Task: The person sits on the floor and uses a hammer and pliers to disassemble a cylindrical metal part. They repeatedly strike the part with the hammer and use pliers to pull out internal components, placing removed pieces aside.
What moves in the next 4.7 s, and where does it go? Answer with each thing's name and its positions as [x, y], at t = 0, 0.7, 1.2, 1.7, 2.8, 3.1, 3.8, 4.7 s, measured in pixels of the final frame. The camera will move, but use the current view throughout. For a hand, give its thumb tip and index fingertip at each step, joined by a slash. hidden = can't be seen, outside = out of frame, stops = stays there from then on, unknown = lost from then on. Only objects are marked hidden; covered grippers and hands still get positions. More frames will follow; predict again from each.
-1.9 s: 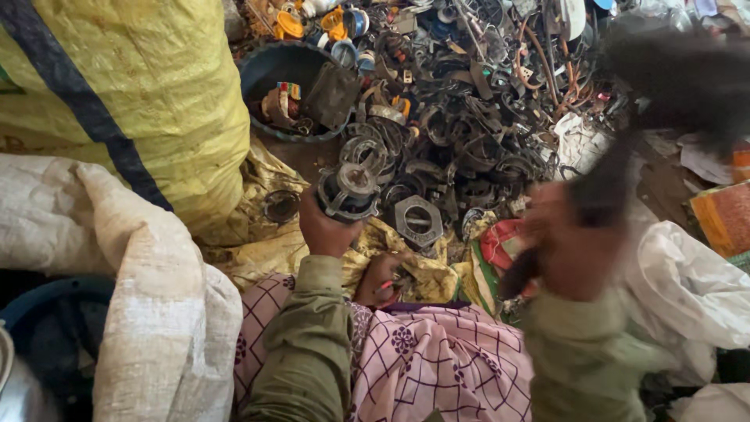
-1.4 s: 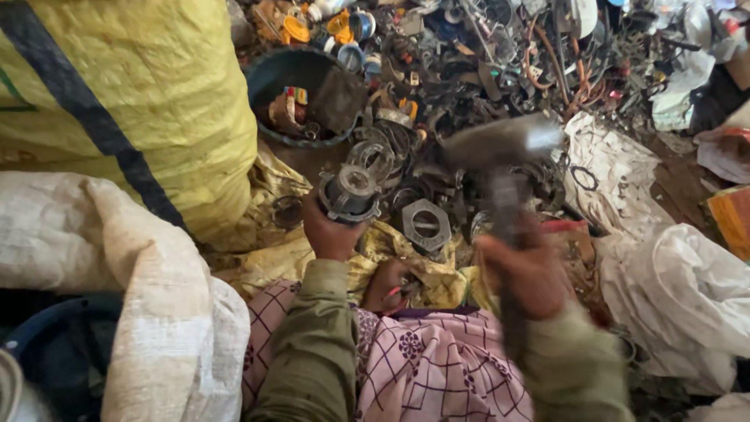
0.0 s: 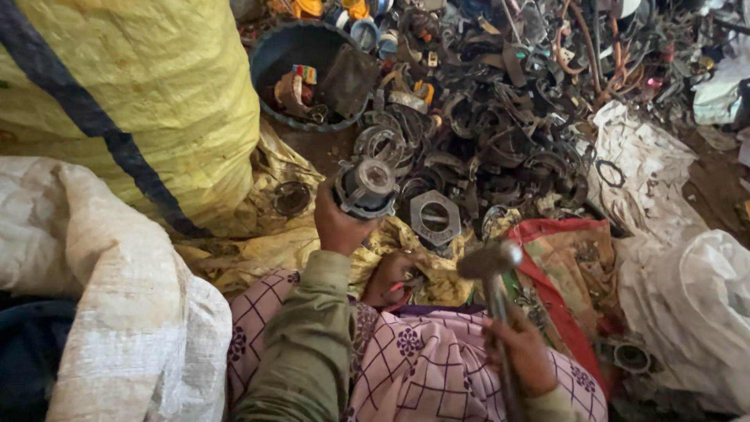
cylindrical metal motor housing: [367, 189] [364, 201] [363, 185] [358, 201] [357, 193] [362, 189] [339, 196] hidden
hammer: [496, 299] [415, 209] [412, 213] [409, 218] hidden hidden hidden hidden
left hand: [383, 208]/[342, 175] [388, 211]/[347, 178] [382, 207]/[337, 174] [382, 215]/[341, 179] [318, 189]/[345, 177] [321, 186]/[352, 174] [305, 191]/[325, 180] [361, 205]/[377, 205]
right hand: [491, 322]/[492, 310] [423, 227]/[417, 216] [689, 295]/[678, 264] [417, 230]/[410, 223] [397, 242]/[390, 246] [389, 231]/[379, 248] [381, 285]/[379, 279] [394, 259]/[384, 254]

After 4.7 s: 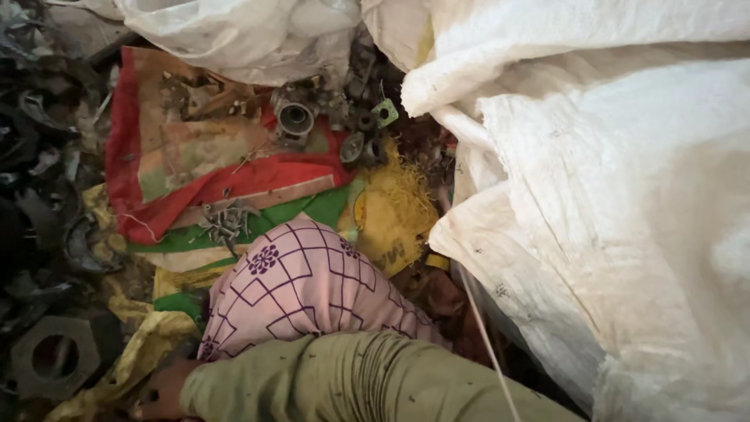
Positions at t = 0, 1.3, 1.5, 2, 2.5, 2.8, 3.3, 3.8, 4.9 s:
left hand: [56, 418]/[73, 376] outside outside outside outside outside outside/[69, 409] [84, 419]/[98, 387] outside
right hand: outside/[130, 397] [97, 415]/outside outside outside/[142, 417] outside/[150, 417] outside outside outside [181, 267]/[180, 255]

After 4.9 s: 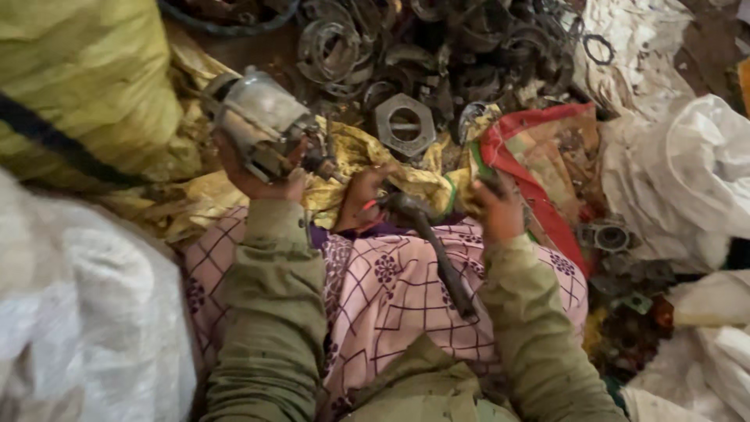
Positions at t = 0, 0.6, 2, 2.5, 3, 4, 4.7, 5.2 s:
cylindrical metal motor housing: [260, 121] [275, 120] [344, 125] [376, 139] [376, 138] [375, 139] [364, 138] [352, 128]
red-handled pliers: [373, 205] [380, 207] [417, 246] [408, 251] [408, 250] [404, 251] [425, 231] [407, 259]
left hand: [215, 138]/[236, 107] [236, 134]/[257, 104] [308, 128]/[321, 118] [345, 139]/[358, 137] [339, 133]/[360, 127] [340, 135]/[355, 125] [342, 134]/[355, 120] [310, 129]/[334, 114]
right hand: [479, 187]/[478, 181] [371, 207]/[364, 221] [440, 246]/[413, 250] [421, 252]/[397, 259] [421, 253]/[396, 261] [422, 256]/[395, 249] [416, 244]/[435, 239] [413, 261]/[380, 253]

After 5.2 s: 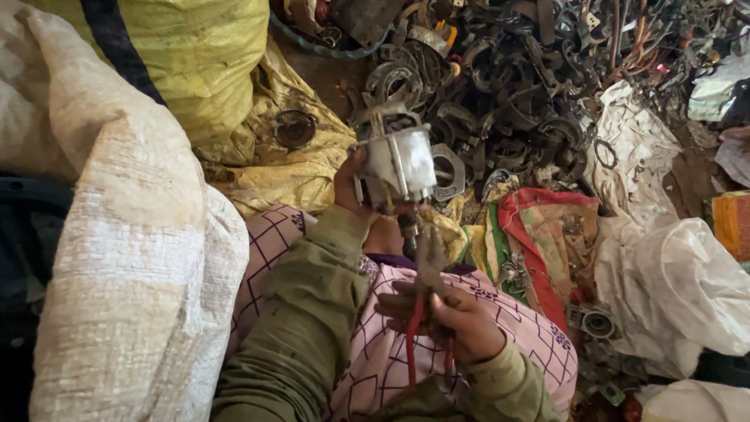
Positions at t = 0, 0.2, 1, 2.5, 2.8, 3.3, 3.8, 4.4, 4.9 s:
cylindrical metal motor housing: [396, 162] [405, 175] [414, 184] [385, 167] [395, 174] [392, 163] [421, 175] [424, 180] [427, 179]
red-handled pliers: [429, 295] [419, 292] [414, 294] [407, 282] [410, 282] [423, 280] [439, 287] [444, 292] [448, 291]
left hand: [359, 152]/[381, 145] [368, 165]/[390, 159] [379, 171]/[400, 164] [358, 153]/[376, 147] [369, 160]/[383, 151] [400, 179]/[380, 144] [419, 208]/[402, 142] [423, 216]/[407, 144] [428, 215]/[411, 143]
right hand: [438, 298]/[401, 284] [429, 302]/[391, 291] [420, 302]/[386, 297] [406, 289]/[391, 295] [416, 294]/[393, 299] [430, 276]/[407, 281] [450, 274]/[426, 280] [457, 280]/[438, 285] [450, 275]/[438, 287]

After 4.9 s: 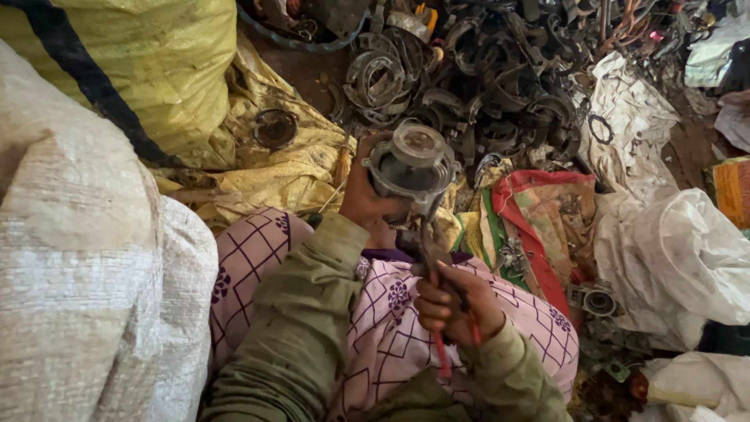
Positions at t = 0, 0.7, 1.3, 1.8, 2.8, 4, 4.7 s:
cylindrical metal motor housing: [412, 170] [395, 166] [400, 173] [403, 176] [396, 167] [393, 176] [396, 180]
red-handled pliers: [442, 281] [429, 278] [426, 280] [426, 282] [439, 247] [417, 289] [415, 287]
left hand: [416, 207]/[394, 134] [375, 161]/[392, 161] [377, 169]/[391, 159] [379, 172]/[385, 164] [414, 184]/[379, 149] [363, 171]/[380, 155] [365, 173]/[388, 157]
right hand: [444, 265]/[431, 278] [432, 283]/[405, 262] [429, 283]/[414, 297] [429, 285]/[406, 286] [430, 266]/[439, 264] [428, 286]/[387, 288] [419, 288]/[385, 295]

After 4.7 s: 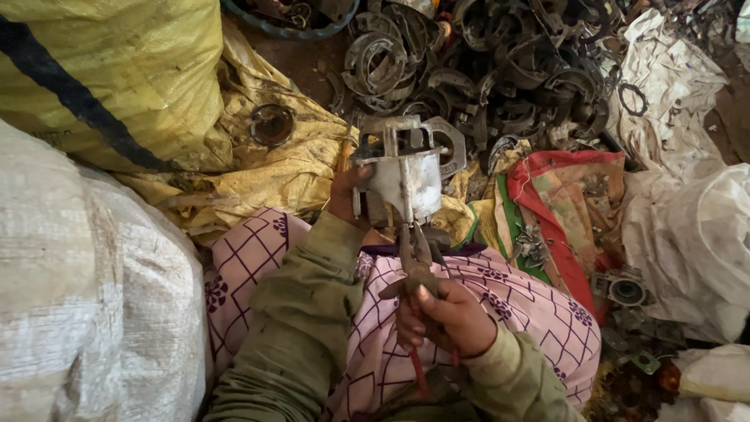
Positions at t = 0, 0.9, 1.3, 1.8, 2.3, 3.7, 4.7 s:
cylindrical metal motor housing: [400, 172] [400, 168] [402, 168] [404, 170] [397, 166] [393, 157] [377, 151]
red-handled pliers: [420, 288] [431, 282] [431, 281] [428, 285] [443, 261] [404, 299] [407, 279]
left hand: [366, 167]/[391, 148] [372, 161]/[389, 154] [375, 162]/[384, 164] [373, 164]/[385, 160] [388, 172]/[389, 145] [396, 163]/[385, 138] [357, 143]/[364, 132]
right hand: [424, 289]/[389, 296] [442, 278]/[401, 271] [440, 276]/[398, 270] [439, 282]/[397, 276] [434, 272]/[434, 259] [437, 204]/[435, 201] [411, 293]/[418, 296]

